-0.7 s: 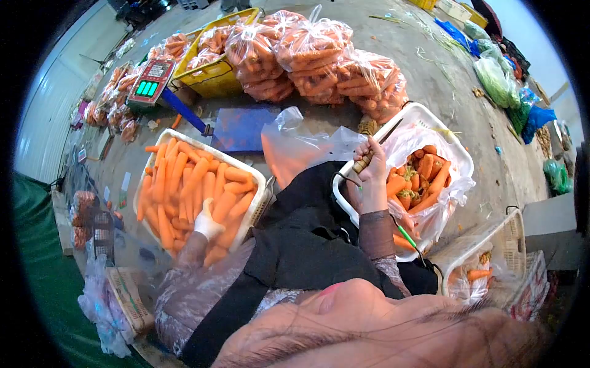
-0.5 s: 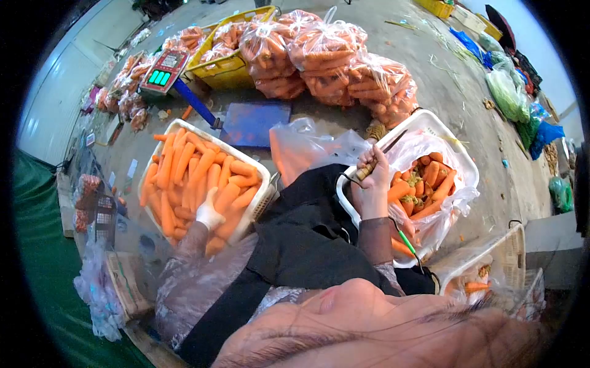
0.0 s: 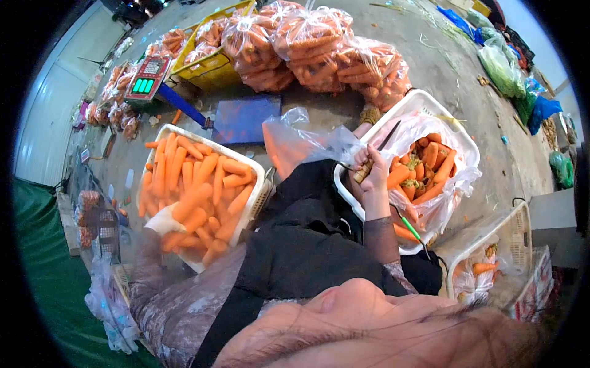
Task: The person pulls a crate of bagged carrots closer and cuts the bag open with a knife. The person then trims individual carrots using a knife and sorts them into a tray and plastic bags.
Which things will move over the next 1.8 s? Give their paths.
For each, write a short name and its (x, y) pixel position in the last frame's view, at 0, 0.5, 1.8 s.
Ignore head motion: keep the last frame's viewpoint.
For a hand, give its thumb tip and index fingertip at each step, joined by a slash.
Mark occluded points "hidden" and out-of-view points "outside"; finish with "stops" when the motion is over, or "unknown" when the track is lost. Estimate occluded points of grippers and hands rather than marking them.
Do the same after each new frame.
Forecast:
wooden-handled knife: (377, 152) (356, 141) (340, 113)
handful of peeled carrots: (188, 213) (272, 142) (276, 125)
clear plastic bag partly filled with carrots: (301, 144) (311, 148) (284, 138)
left hand: (184, 231)/(185, 203) (260, 163)/(270, 135) (268, 132)/(284, 128)
right hand: (371, 146)/(370, 155) (353, 127)/(346, 122) (335, 113)/(323, 116)

